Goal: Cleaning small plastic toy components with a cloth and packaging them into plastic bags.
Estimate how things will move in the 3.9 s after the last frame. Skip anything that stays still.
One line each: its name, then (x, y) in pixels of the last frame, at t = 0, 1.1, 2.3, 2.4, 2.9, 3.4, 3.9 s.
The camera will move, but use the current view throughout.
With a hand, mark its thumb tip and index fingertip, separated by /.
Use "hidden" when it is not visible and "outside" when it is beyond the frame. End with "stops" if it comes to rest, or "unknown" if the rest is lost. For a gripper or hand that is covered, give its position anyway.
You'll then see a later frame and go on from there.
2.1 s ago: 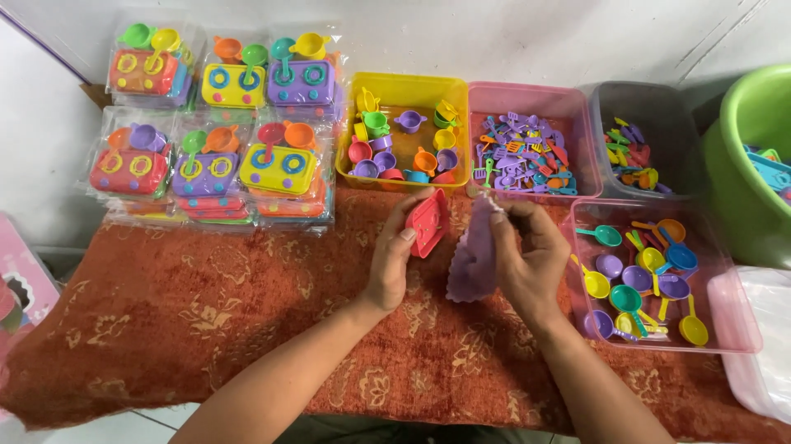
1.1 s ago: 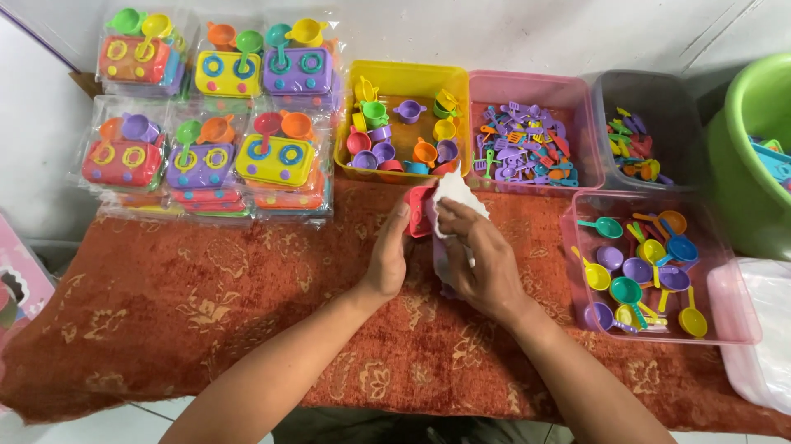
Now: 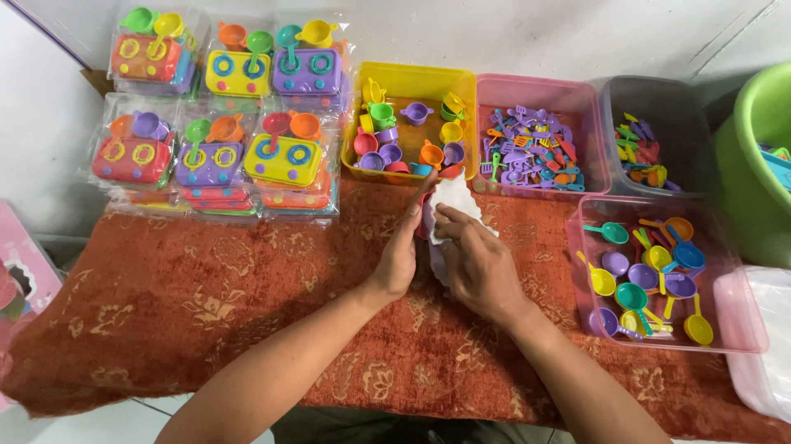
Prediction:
red plastic toy stove base: (423, 217) (415, 225) (421, 229) (426, 230) (423, 239) (431, 231) (430, 223)
white and lilac cloth: (454, 210) (453, 222) (455, 217) (451, 214) (451, 214) (453, 212) (476, 243)
left hand: (420, 205)/(432, 174) (405, 206)/(429, 183) (412, 215)/(433, 181) (416, 215)/(439, 179) (416, 212)/(436, 183) (422, 204)/(449, 190) (408, 202)/(438, 185)
right hand: (441, 240)/(435, 234) (415, 264)/(431, 208) (456, 253)/(422, 227) (463, 242)/(432, 214) (460, 252)/(427, 223) (464, 240)/(440, 212) (491, 208)/(478, 199)

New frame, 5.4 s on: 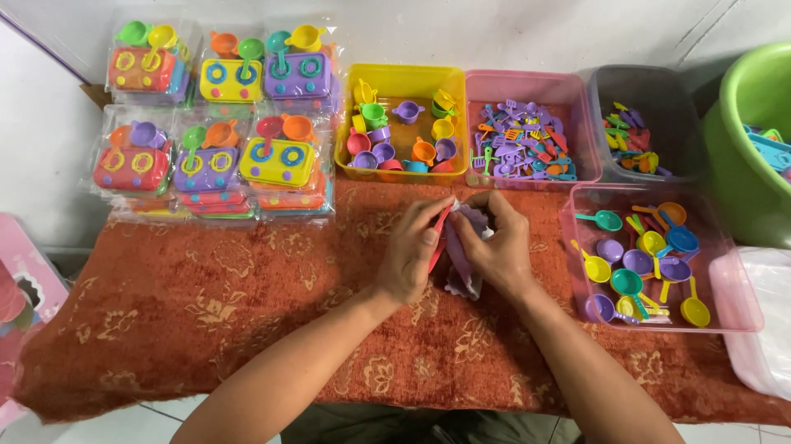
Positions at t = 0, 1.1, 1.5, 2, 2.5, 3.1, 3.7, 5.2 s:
red plastic toy stove base: (439, 236) (420, 228) (415, 228) (414, 228) (411, 225) (407, 222) (409, 230) (417, 216)
white and lilac cloth: (463, 253) (457, 244) (443, 233) (435, 228) (453, 246) (456, 238) (440, 235) (428, 241)
left hand: (434, 233)/(454, 199) (399, 210)/(440, 191) (395, 210)/(437, 191) (395, 207)/(434, 192) (388, 206)/(430, 189) (378, 208)/(418, 180) (389, 220)/(428, 186) (397, 219)/(422, 172)
right hand: (455, 214)/(464, 205) (443, 220)/(442, 210) (434, 231)/(425, 218) (435, 239)/(429, 234) (449, 224)/(438, 227) (458, 228)/(445, 221) (446, 262)/(427, 234) (426, 260)/(415, 249)

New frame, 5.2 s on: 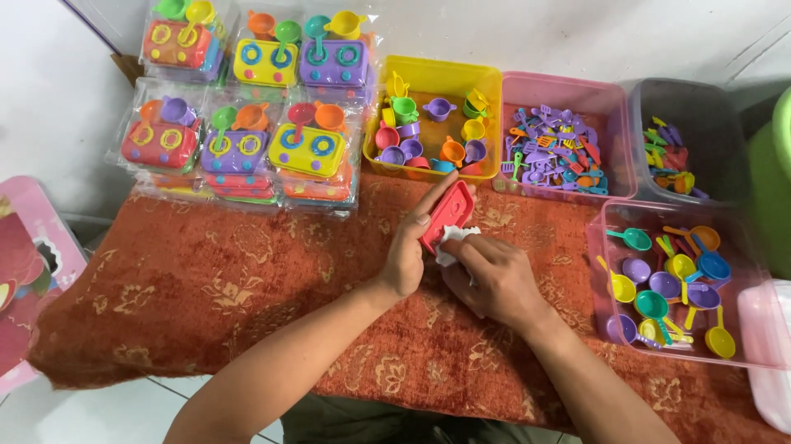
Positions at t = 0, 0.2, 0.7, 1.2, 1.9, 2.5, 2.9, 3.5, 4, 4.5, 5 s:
red plastic toy stove base: (447, 216) (437, 221) (438, 219) (439, 218) (433, 218) (433, 215) (432, 215) (437, 226) (442, 232) (442, 229) (455, 238)
white and lilac cloth: (454, 242) (452, 243) (460, 242) (466, 245) (448, 238) (449, 240) (452, 241) (465, 235) (469, 246) (469, 242) (481, 255)
left hand: (427, 217)/(455, 171) (425, 201)/(450, 174) (414, 196)/(433, 179) (412, 211)/(439, 188) (423, 211)/(441, 181) (422, 212)/(440, 181) (422, 209)/(439, 179) (429, 213)/(446, 186) (441, 220)/(459, 193) (436, 215)/(456, 192) (451, 232)/(472, 210)
right hand: (450, 261)/(440, 249) (451, 261)/(443, 251) (461, 252)/(453, 240) (465, 246)/(460, 236) (436, 255)/(429, 233) (448, 249)/(434, 236) (451, 252)/(435, 239) (456, 241)/(450, 219) (458, 244)/(450, 232) (463, 235)/(453, 222) (466, 232)/(473, 202)

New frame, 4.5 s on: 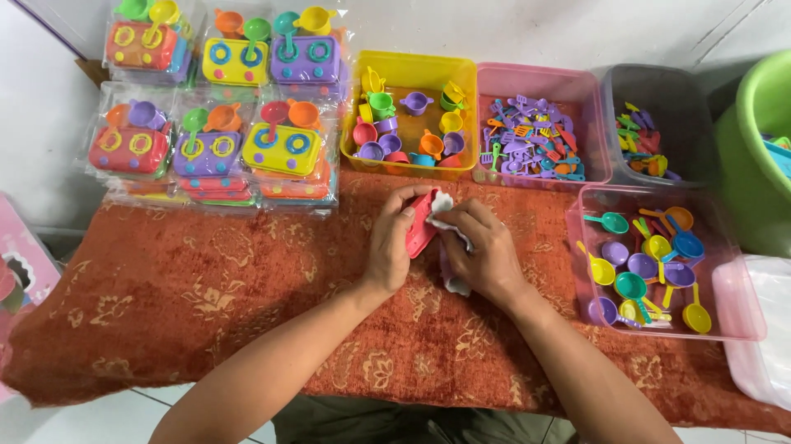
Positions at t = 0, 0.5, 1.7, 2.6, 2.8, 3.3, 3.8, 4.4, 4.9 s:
red plastic toy stove base: (420, 223) (433, 232) (447, 227) (443, 234) (446, 228) (446, 242) (452, 229) (443, 235) (434, 232)
white and lilac cloth: (449, 236) (461, 248) (469, 253) stops
left hand: (413, 210)/(432, 186) (428, 225)/(449, 203) (452, 238)/(469, 201) (438, 219)/(470, 216) (445, 226)/(452, 179) (449, 226)/(465, 198) (469, 270)/(460, 184) (461, 264)/(465, 201) (412, 205)/(450, 218)
right hand: (443, 229)/(432, 217) (445, 226)/(451, 196) (466, 212)/(470, 206) (457, 222)/(461, 212) (458, 221)/(464, 217) (463, 219)/(466, 213) (462, 218)/(468, 211) (463, 216)/(468, 215) (461, 215)/(463, 206)

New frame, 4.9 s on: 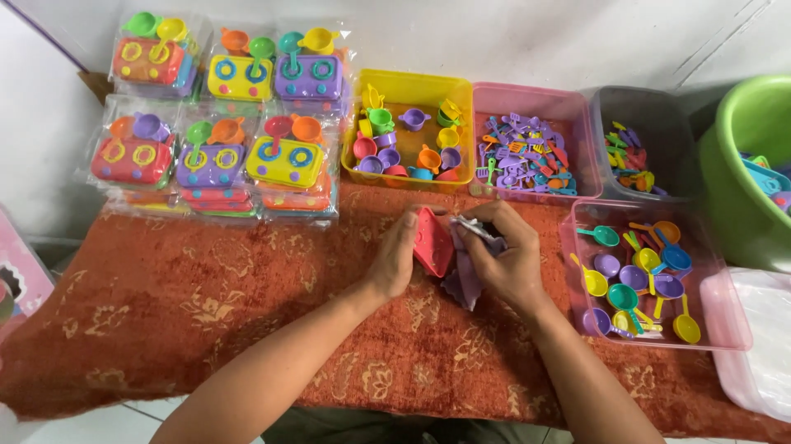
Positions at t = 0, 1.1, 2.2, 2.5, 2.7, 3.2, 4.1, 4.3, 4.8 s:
red plastic toy stove base: (433, 242) (422, 244) (425, 248) (414, 236) (412, 234) (419, 243) (423, 261) (427, 272) (430, 262)
white and lilac cloth: (467, 260) (444, 258) (462, 260) (455, 256) (466, 252) (446, 264) (446, 263) (457, 256) (462, 256)
left hand: (412, 215)/(448, 228) (404, 209)/(454, 229) (405, 203)/(437, 244) (388, 202)/(400, 197) (389, 204)/(402, 198) (396, 201)/(421, 237) (409, 216)/(432, 254) (417, 216)/(453, 245) (416, 211)/(453, 256)
right hand: (459, 226)/(461, 217) (430, 254)/(416, 252) (445, 243)/(440, 238) (428, 265)/(414, 266) (428, 271)/(413, 266) (425, 260)/(411, 257) (435, 256)/(420, 252) (439, 251)/(420, 246) (447, 242)/(434, 235)

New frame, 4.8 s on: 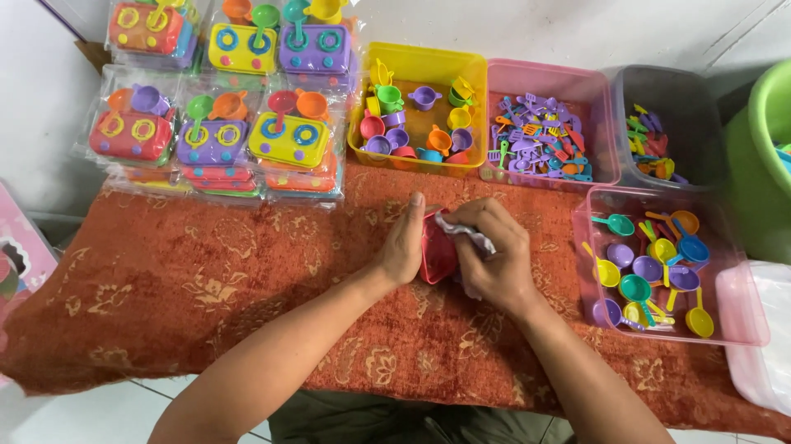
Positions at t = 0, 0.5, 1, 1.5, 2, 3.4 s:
red plastic toy stove base: (436, 247) (428, 229) (425, 231) (423, 228) (423, 224) (432, 240)
white and lilac cloth: (471, 242) (454, 255) (448, 250) (454, 256) (453, 242) (456, 245)
left hand: (424, 194)/(461, 241) (418, 193)/(447, 203) (406, 193)/(427, 192) (397, 194)/(409, 183) (417, 198)/(440, 197) (414, 204)/(445, 234)
right hand: (455, 227)/(442, 219) (438, 252)/(423, 246) (453, 247)/(436, 250) (448, 258)/(440, 254) (445, 237)/(432, 228) (453, 231)/(443, 226)

